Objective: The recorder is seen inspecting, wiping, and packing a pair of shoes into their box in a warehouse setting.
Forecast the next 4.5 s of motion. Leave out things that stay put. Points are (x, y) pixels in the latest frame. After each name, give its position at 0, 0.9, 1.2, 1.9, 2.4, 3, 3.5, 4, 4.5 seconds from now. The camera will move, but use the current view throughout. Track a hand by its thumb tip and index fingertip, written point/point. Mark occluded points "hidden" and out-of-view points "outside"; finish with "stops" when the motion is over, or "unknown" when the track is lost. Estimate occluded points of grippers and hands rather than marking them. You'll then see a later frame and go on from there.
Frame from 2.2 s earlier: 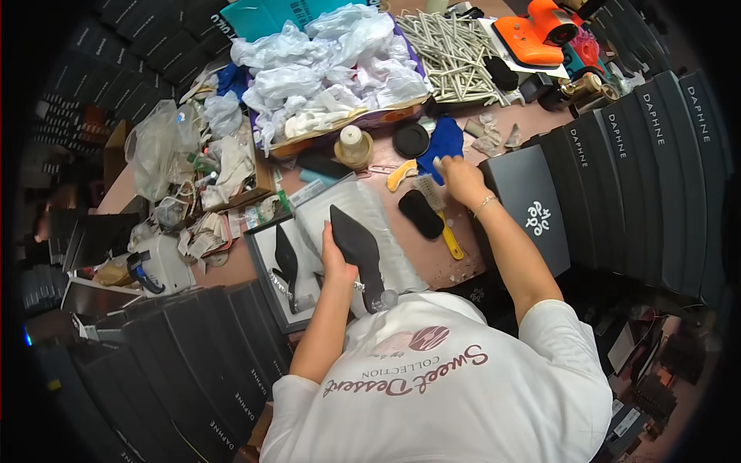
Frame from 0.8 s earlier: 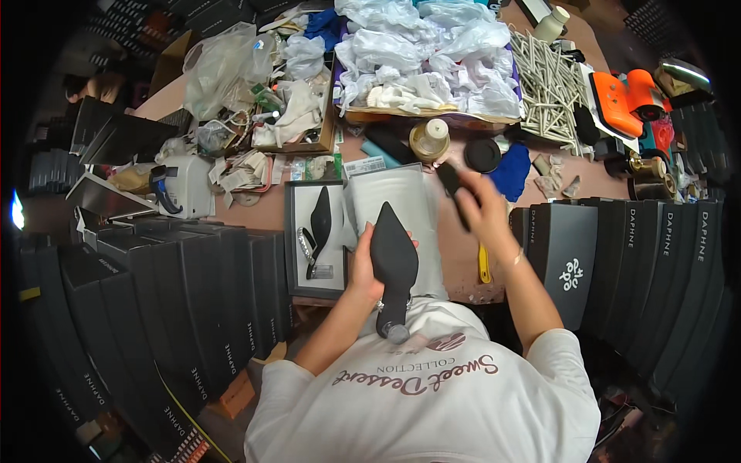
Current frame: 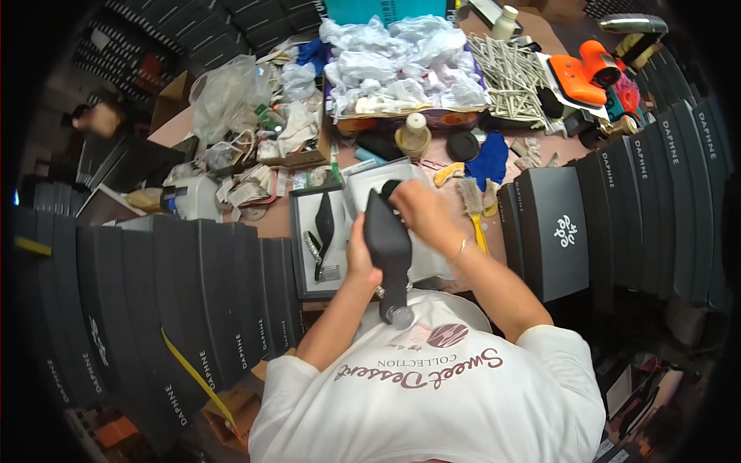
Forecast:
black pointed mule with rhinestone strap: (389, 252) (395, 205) (395, 205) (395, 205) (395, 205) (395, 205) (389, 220) (401, 245) (409, 243)
black pointed mule with rhinestone strap: (323, 234) (371, 231) (399, 242) (392, 270) (367, 256) (318, 245) (336, 250) stops
black polishing sponge: (394, 191) (466, 146) (397, 253) (390, 219) (415, 273) (457, 208) (463, 243) stops
left hand: (357, 212)/(386, 210) (380, 257)/(382, 247) (408, 273)/(408, 263) (366, 257)/(400, 255) (345, 241)/(370, 242) (321, 238)/(324, 245) (330, 247)/(326, 235) (406, 255)/(392, 222) (411, 249)/(402, 217)
right hand: (393, 206)/(395, 202) (468, 152)/(467, 143) (398, 252)/(400, 245) (391, 230)/(394, 224) (426, 276)/(417, 274) (452, 223)/(455, 197) (409, 247)/(417, 211) (415, 244)/(412, 202) (422, 238)/(426, 208)

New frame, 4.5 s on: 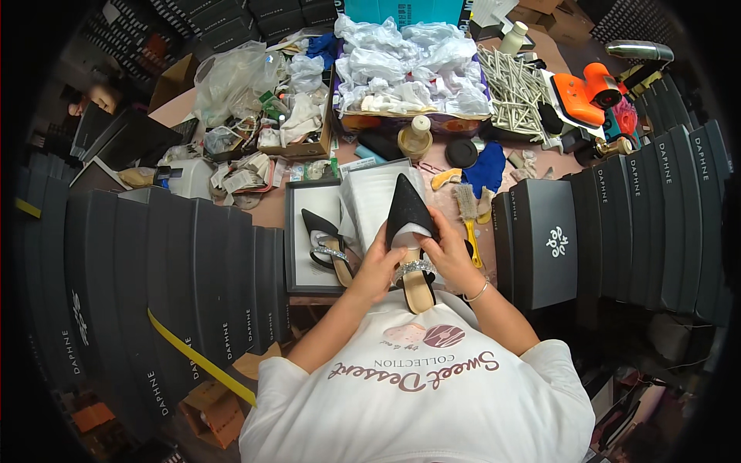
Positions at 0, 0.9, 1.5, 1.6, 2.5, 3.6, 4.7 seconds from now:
black pointed mule with rhinestone strap: (411, 240) (411, 246) (414, 243) (418, 241) (415, 237) (387, 228) (396, 262)
white shoe dust bag: hidden hidden hidden hidden hidden (369, 228) (391, 213)
white foam wrapping sheet: (376, 208) (376, 208) (376, 208) (376, 208) (376, 208) (361, 202) (381, 211)
left hand: (405, 249)/(397, 217) (412, 250)/(400, 233) (411, 252)/(405, 234) (415, 252)/(414, 236) (415, 237)/(411, 220) (374, 231)/(377, 223) (370, 218)/(375, 218)
right hand: (417, 238)/(422, 209) (420, 234)/(420, 227) (423, 246)/(422, 239) (431, 241)/(429, 232) (418, 230)/(436, 204) (391, 256)/(395, 222) (393, 146)/(392, 160)

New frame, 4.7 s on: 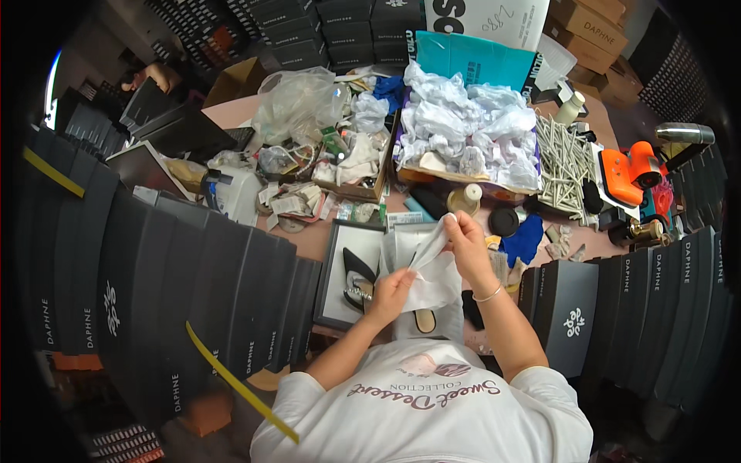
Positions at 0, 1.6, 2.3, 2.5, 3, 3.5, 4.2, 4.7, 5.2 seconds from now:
black pointed mule with rhinestone strap: (425, 318) (483, 322) (473, 398) (464, 403) (415, 424) (379, 384) (402, 399) (393, 405) (388, 404)
black polishing sponge: (472, 308) (472, 308) (472, 308) (472, 308) (472, 308) (471, 325) (412, 396) (406, 406) (408, 410)
white shoe dust bag: (431, 274) (345, 335) (426, 364) (444, 371) (432, 399) (409, 387) (446, 386) (430, 390) (426, 383)
left hand: (411, 274)/(415, 274) (308, 300)/(310, 288) (417, 340)/(417, 333) (429, 359)/(430, 353) (417, 432)/(431, 408) (369, 388)/(378, 369) (392, 409)/(396, 386) (387, 415)/(391, 390) (384, 422)/(390, 393)
right hand: (446, 215)/(443, 228) (510, 345)/(493, 326) (508, 427)/(490, 386) (484, 437)/(470, 390) (458, 382)/(458, 378) (468, 334)/(476, 316) (415, 408)/(406, 396) (411, 418)/(399, 408) (415, 412)/(403, 406)

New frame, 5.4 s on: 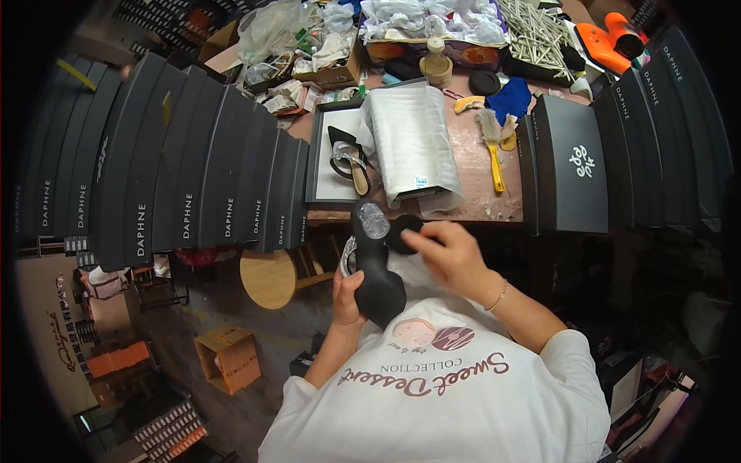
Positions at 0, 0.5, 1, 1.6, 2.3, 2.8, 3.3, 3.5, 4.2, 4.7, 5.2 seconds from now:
black pointed mule with rhinestone strap: (375, 265) (442, 246) (442, 229) (473, 236) (472, 221) (502, 196) (495, 232) hidden hidden hidden hidden
black polishing sponge: (404, 234) (500, 154) stops
white shoe dust bag: (411, 269) (378, 209) (418, 177) (449, 168) (446, 182) (498, 188) (477, 213) (522, 188) (497, 188) (482, 137) (404, 157)
left hand: (364, 276)/(370, 243) (390, 269)/(417, 240) (365, 187)/(369, 178) (407, 178)/(407, 167) (432, 175)/(432, 167) (468, 250)/(489, 236) (406, 167)/(410, 156) (483, 211)/(478, 181) (478, 197)/(479, 179) (462, 202)/(440, 158) (369, 157)/(356, 142)
right hand: (429, 250)/(412, 234) (433, 259)/(417, 214) (449, 250)/(450, 198) (498, 268)/(489, 216) (502, 215)/(474, 217) (517, 182)/(492, 161) (503, 226)/(492, 203) (530, 231)/(526, 206) (507, 230)/(500, 209) (484, 151)/(484, 137) (417, 168)/(425, 140)

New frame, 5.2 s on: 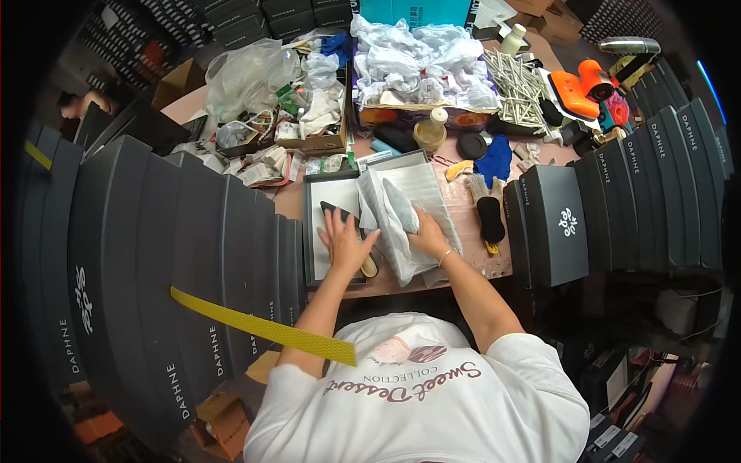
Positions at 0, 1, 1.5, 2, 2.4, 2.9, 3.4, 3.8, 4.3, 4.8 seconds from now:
white foam wrapping sheet: (426, 206) (412, 215) (420, 205) (428, 212) stops
left hand: (367, 232)/(351, 217) (412, 250)/(408, 224) (398, 249)/(396, 223) (408, 247)/(406, 239) (378, 355)/(374, 354) (427, 367)/(422, 367) (424, 372)/(419, 372) (427, 373)/(421, 373) (427, 371)/(422, 371) (416, 369)/(412, 369)
right hand: (408, 235)/(415, 206) (449, 248)/(447, 249) (430, 245)/(431, 240) (428, 258)/(423, 253) (375, 346)/(363, 343) (357, 259)/(355, 252) (348, 256)/(347, 244) (348, 256)/(345, 244) (337, 247)/(336, 238) (354, 267)/(354, 257)

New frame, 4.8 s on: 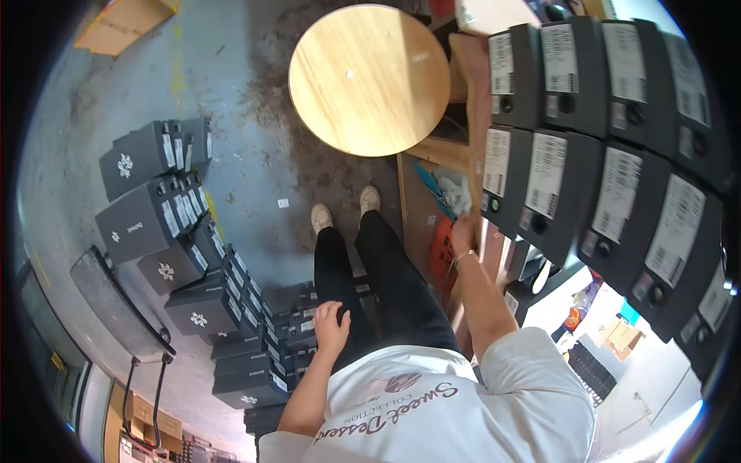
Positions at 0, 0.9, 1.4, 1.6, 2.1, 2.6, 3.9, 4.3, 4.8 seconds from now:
black pointed mule with rhinestone strap: (540, 275) (540, 275) (540, 275) (540, 275) (540, 275) (540, 275) (555, 254) (573, 345) (578, 386)
stack of white dust bags: hidden (566, 405) (674, 315) (663, 263) (630, 249) stops
white shoe dust bag: hidden hidden hidden hidden (630, 267) (529, 322) (497, 309) (503, 357) (604, 344)
left hand: (348, 313)/(340, 305) (486, 325)/(484, 321) (527, 323)/(519, 311) (522, 318)/(512, 305) (541, 316)/(537, 297) (525, 293)/(528, 278) (505, 297)/(509, 285) (538, 333)/(538, 314) (628, 325)/(633, 323)
right hand: (464, 212)/(470, 206) (560, 423)/(576, 412) (689, 318)/(693, 312) (646, 262)/(650, 256) (625, 278)/(624, 278) (546, 322)/(537, 323) (555, 254)/(556, 243) (540, 366)/(576, 342) (564, 412)/(577, 379)

